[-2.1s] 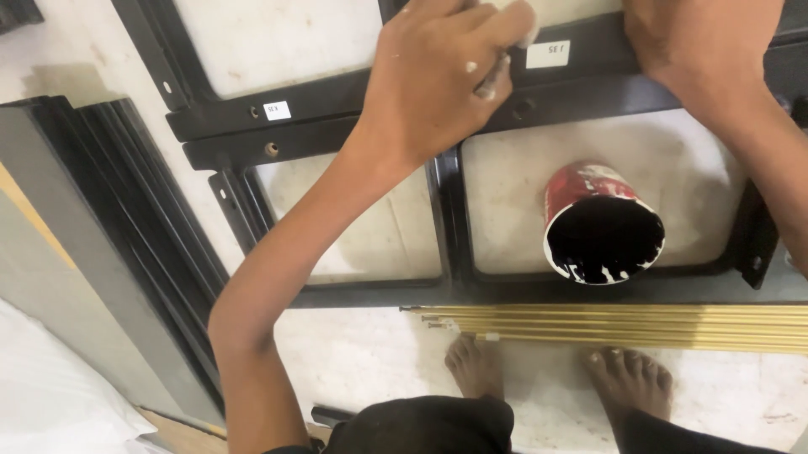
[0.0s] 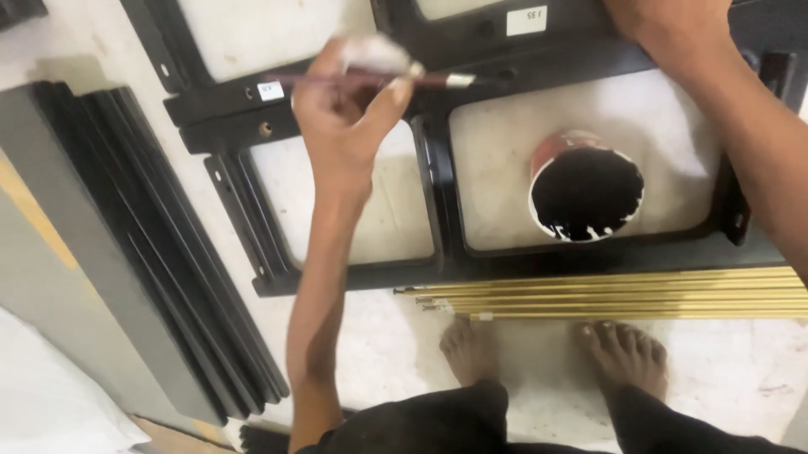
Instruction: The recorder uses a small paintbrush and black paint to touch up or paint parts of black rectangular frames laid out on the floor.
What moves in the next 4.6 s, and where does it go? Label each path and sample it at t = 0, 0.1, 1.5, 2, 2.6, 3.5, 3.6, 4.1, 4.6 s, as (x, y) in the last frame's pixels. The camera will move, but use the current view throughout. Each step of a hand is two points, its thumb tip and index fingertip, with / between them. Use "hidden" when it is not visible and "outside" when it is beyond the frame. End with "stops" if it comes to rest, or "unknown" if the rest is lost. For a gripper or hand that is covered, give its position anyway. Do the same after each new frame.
small maroon paintbrush: (385, 79) (384, 121) (247, 386) (240, 303) (306, 274) (220, 232) (179, 190) (182, 142) (186, 134)
red paper cup of black paint: (585, 189) (585, 189) (446, 225) (364, 251) (351, 248) stops
left hand: (412, 84)/(400, 59) (393, 123)/(380, 103) (243, 392)/(240, 396) (253, 298)/(245, 293) (311, 272)/(306, 269) (237, 238)/(232, 237) (193, 193)/(190, 191) (199, 135)/(179, 130) (205, 129)/(192, 126)

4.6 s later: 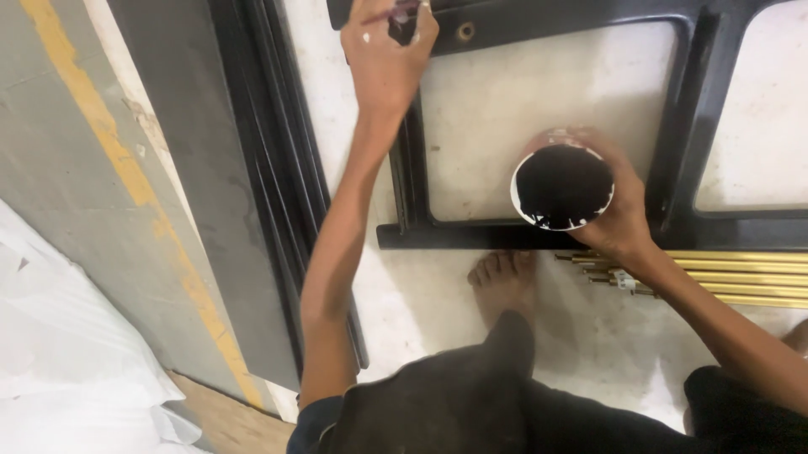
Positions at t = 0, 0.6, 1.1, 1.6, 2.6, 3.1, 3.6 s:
small maroon paintbrush: (398, 9) (425, 14) (430, 8) (434, 2) (539, 193) (512, 188) (401, 75)
left hand: (422, 5)/outside (443, 0)/outside unknown

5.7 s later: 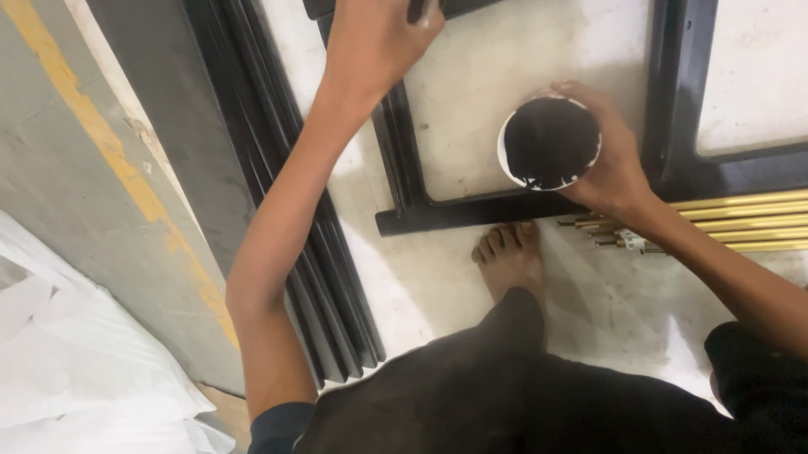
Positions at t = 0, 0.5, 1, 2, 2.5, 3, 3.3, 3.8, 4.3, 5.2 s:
small maroon paintbrush: (417, 10) (415, 10) (412, 10) (533, 202) outside outside hidden hidden hidden hidden
red paper cup of black paint: (549, 141) (549, 141) (550, 141) (572, 199) (622, 417) outside outside hidden outside outside
right hand: (530, 172)/(564, 92) (530, 171)/(564, 89) (531, 175)/(566, 89) (563, 228)/(607, 171) (709, 449)/outside outside outside outside outside outside

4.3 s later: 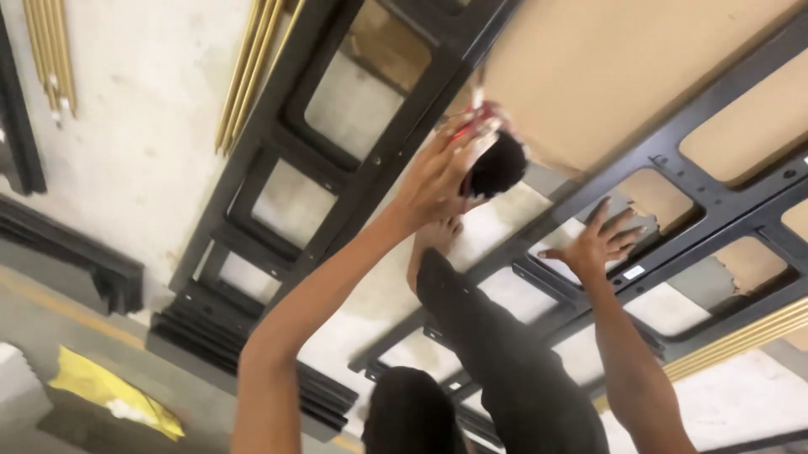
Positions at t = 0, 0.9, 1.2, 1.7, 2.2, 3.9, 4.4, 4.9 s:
small maroon paintbrush: (476, 111) (537, 103) (493, 198) (438, 168) (483, 151) (492, 245) (568, 329) (574, 345)
red paper cup of black paint: (490, 158) (560, 97) (556, 108) stops
bundle of gold rods: (256, 63) (256, 63) (256, 63) (256, 63) outside (398, 116) (586, 87) (668, 74)
left hand: (495, 183)/(481, 140) (533, 171)/(550, 99) (467, 259)/(496, 200) (395, 231)/(411, 173) (278, 55)/(243, 4) (431, 59)/(423, 43) unknown
right hand: (539, 252)/(609, 202) (560, 249)/(608, 213) (552, 258)/(553, 243) (424, 198)/(417, 198) (452, 182)/(446, 177) (462, 261)/(456, 254) (529, 319)/(527, 308) (537, 329)/(536, 319)

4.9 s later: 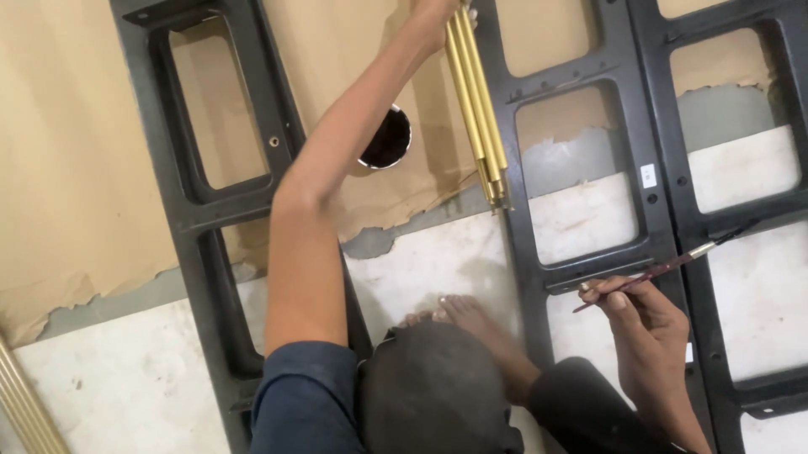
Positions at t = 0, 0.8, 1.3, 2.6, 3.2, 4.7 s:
small maroon paintbrush: (667, 266) (624, 245) (511, 198) (398, 220) (406, 218) (415, 249)
black ladder-like metal frame: (250, 288) (250, 288) (289, 275) (161, 307) (148, 312) (148, 312)
black ladder-like metal frame: hidden hidden hidden (296, 270) (296, 270) (274, 257)
right hand: (612, 294)/(598, 287) (575, 280)/(562, 275) (492, 242)/(478, 242) (399, 261)/(393, 265) (406, 260)/(398, 263) (415, 288)/(407, 292)

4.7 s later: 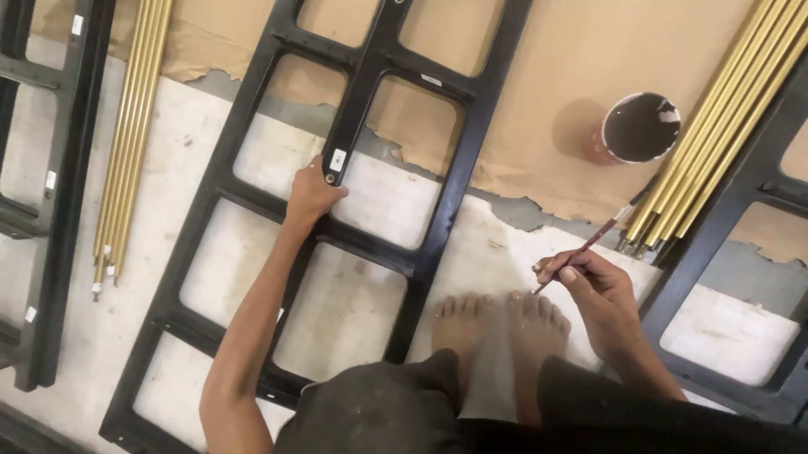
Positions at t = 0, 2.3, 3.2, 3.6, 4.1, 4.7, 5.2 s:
small maroon paintbrush: (593, 240) (461, 244) (370, 164) (412, 134) outside hidden hidden
red paper cup of black paint: (635, 130) (635, 130) (635, 130) (637, 135) (670, 99) (744, 94) outside
black ladder-like metal frame: (398, 161) (400, 184) stops
left hand: (344, 189)/(328, 166) (442, 320)/(444, 291) (376, 173)/(378, 167) (388, 142)/(416, 139) outside outside/(617, 7) outside
right hand: (563, 272)/(550, 271) (477, 283)/(463, 277) (672, 199)/(765, 148) (597, 163)/(673, 124) (617, 134)/(669, 95) (538, 197)/(567, 143) (585, 132)/(634, 83)

